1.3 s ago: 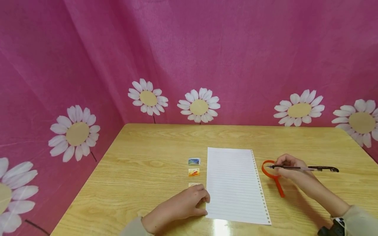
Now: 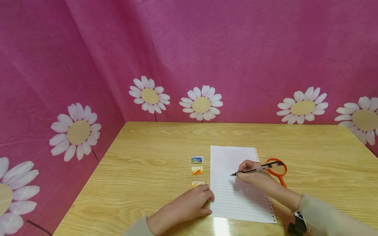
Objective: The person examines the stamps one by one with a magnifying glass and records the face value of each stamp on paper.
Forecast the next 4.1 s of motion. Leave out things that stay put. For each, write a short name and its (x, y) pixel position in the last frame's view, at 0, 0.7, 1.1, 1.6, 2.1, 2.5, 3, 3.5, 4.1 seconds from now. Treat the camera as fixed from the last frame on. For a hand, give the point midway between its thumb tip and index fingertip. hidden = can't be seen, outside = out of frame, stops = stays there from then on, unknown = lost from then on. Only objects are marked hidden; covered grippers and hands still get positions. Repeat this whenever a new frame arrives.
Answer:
black and clear pen: (258, 169) (241, 163) stops
right hand: (238, 172) (226, 167) stops

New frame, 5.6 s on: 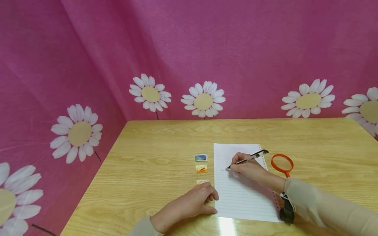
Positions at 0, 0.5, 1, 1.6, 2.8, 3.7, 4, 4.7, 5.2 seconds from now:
black and clear pen: (247, 159) (247, 160) (248, 160) (249, 159) (263, 165) (279, 166) (287, 166) (310, 165) (321, 164)
right hand: (232, 165) (232, 164) (233, 166) (233, 164) (241, 165) (255, 165) (261, 164) (280, 162) (290, 161)

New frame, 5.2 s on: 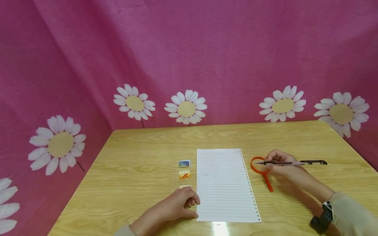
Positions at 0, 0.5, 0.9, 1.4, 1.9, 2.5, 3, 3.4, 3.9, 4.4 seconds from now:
black and clear pen: (292, 163) (305, 162) (311, 164) (322, 163) (322, 161) (319, 163) (303, 165) (304, 170) (293, 175) (288, 177)
left hand: (200, 206) (201, 206) (201, 206) (201, 207) (200, 206) (200, 206) (201, 207) (201, 206) (200, 207) (197, 198)
right hand: (265, 162) (276, 160) (281, 160) (291, 158) (291, 153) (288, 155) (293, 150) (294, 149) (285, 153) (280, 155)

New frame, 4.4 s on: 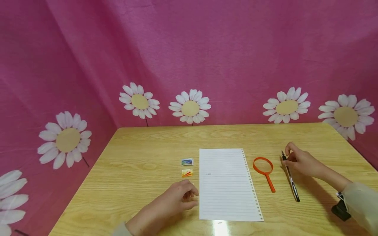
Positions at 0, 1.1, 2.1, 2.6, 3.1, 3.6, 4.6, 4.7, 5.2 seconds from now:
black and clear pen: (291, 176) (280, 172) stops
orange magnifying glass: (266, 174) (266, 174) (267, 174) (267, 173) (266, 172) (265, 170) (257, 170) (256, 170) (251, 169)
left hand: (199, 196) (185, 166) (185, 170) stops
right hand: (283, 156) (284, 162) (271, 182) (272, 181) (274, 180) (274, 177) (269, 175) (268, 175) (262, 174)

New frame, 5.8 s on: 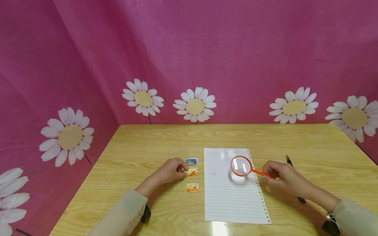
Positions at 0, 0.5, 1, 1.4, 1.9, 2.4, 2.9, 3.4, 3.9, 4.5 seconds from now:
orange magnifying glass: (252, 170) (245, 170) (238, 169) (233, 169) (229, 168) (224, 168) (219, 168) (216, 169) (211, 170) (207, 171)
right hand: (263, 174) (256, 174) (250, 173) (245, 172) (240, 171) (235, 170) (231, 170) (227, 170) (223, 170) (218, 171)

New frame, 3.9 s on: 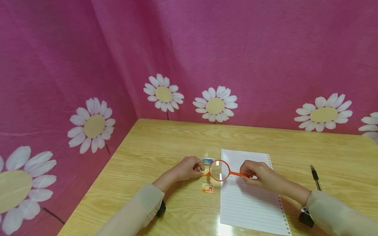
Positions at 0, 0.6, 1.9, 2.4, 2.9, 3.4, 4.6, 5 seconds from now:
orange magnifying glass: (230, 172) (226, 173) (226, 174) (226, 174) (227, 174) (229, 174) (240, 175) (244, 174)
right hand: (242, 174) (237, 174) (237, 175) (237, 175) (237, 175) (240, 175) (251, 176) (256, 177)

